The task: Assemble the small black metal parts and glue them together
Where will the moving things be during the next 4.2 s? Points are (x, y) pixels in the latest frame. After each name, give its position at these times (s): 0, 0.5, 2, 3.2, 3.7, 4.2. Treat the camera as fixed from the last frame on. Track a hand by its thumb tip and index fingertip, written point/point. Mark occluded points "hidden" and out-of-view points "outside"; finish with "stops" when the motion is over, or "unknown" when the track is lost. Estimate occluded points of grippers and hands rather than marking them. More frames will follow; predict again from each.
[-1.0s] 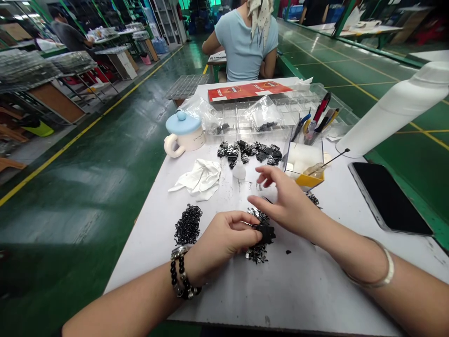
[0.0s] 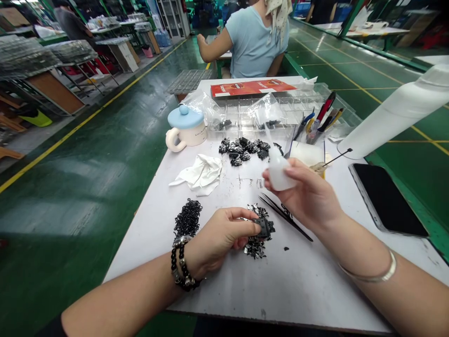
small translucent glue bottle: (280, 170) (359, 212) (350, 225) (244, 174) (240, 169) (240, 169)
right hand: (281, 166)/(285, 170) (345, 202)/(356, 213) (331, 222)/(339, 225) (248, 177)/(252, 167) (334, 161)/(349, 140) unknown

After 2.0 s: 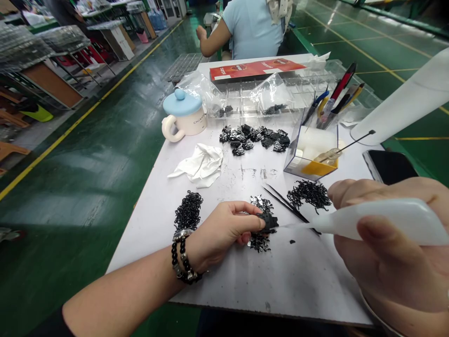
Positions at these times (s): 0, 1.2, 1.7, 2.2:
small translucent glue bottle: (382, 222) (246, 163) (242, 159) (242, 159)
right hand: (353, 217)/(364, 220) (250, 166)/(256, 155) (352, 145)/(372, 119) unknown

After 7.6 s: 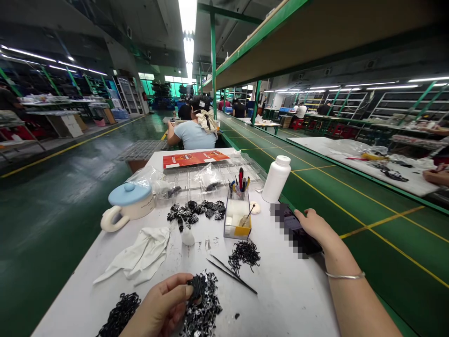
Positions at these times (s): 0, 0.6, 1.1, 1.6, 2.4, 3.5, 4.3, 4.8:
black and silver metal ornament: (196, 287) (196, 288) (196, 289) (196, 288) (198, 289) (210, 309) (217, 317) (214, 318)
left hand: (197, 284)/(194, 279) (198, 285)/(194, 278) (196, 285)/(195, 278) (195, 286)/(194, 280) (197, 291)/(196, 284) (207, 314)/(208, 303) (207, 325)/(219, 314) (199, 328)/(213, 314)

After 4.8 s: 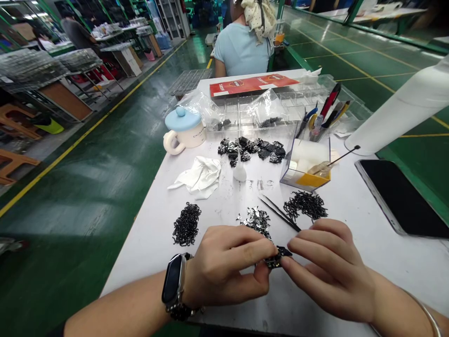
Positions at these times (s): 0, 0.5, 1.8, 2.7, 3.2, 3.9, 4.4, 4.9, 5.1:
small translucent glue bottle: (240, 172) (240, 172) (240, 172) (240, 172) (240, 172) (240, 172) (240, 172) (239, 175) (264, 171)
black and silver metal ornament: (278, 256) (277, 242) hidden hidden hidden hidden hidden hidden hidden
black and silver metal ornament: hidden hidden hidden (257, 156) (253, 217) (264, 219) (251, 222) (252, 222) (257, 225)
left hand: (258, 255)/(278, 254) (274, 247)/(272, 238) (268, 232)/(266, 241) (257, 218)/(255, 210) (257, 233)/(248, 201) (260, 246)/(250, 214) (260, 233)/(251, 208) (257, 233)/(251, 207) (262, 238)/(253, 215)
right hand: (296, 256)/(284, 266) (283, 250)/(279, 231) (327, 154)/(312, 157) (251, 167)/(258, 163) (260, 228)/(262, 217) (270, 229)/(276, 213) (259, 240)/(258, 224) (233, 177)/(243, 172) (263, 166)/(274, 170)

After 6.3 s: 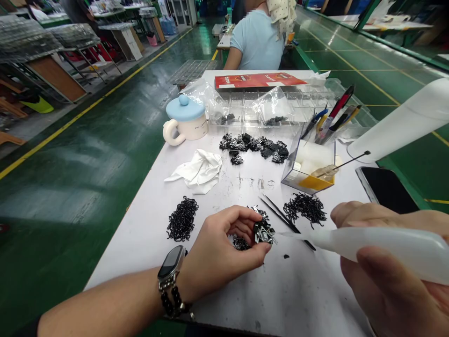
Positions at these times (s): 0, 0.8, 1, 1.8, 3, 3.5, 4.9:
small translucent glue bottle: (389, 251) (393, 250) (393, 249) (400, 204) (244, 163) stops
black and silver metal ornament: (264, 232) (264, 232) (264, 233) (263, 231) (251, 211) (252, 213) (272, 247)
left hand: (269, 247)/(263, 224) (268, 247)/(263, 225) (267, 246)/(263, 224) (269, 247)/(265, 223) (253, 217)/(250, 199) (257, 223)/(255, 203) (269, 267)/(277, 233)
right hand: (349, 237)/(365, 238) (362, 237)/(381, 244) (345, 230)/(351, 244) (394, 186)/(396, 196) (272, 218)/(268, 218) (276, 223)/(274, 226) (291, 225)/(280, 222)

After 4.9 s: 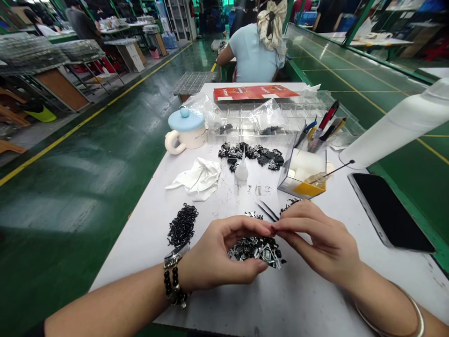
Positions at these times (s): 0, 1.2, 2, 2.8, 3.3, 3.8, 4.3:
black and silver metal ornament: (267, 251) (269, 253) (261, 241) (263, 243) (264, 245) stops
tiny metal piece: (274, 227) (276, 219) (268, 239) (270, 240) stops
left hand: (265, 270)/(271, 237) (263, 266)/(276, 242) (258, 255)/(264, 227) (260, 257)/(265, 232) stops
right hand: (286, 229)/(274, 227) (277, 221)/(278, 215) (270, 243)/(269, 238) (278, 239)/(274, 240) (282, 245)/(277, 248) (282, 251)/(277, 254) (284, 247)/(273, 248)

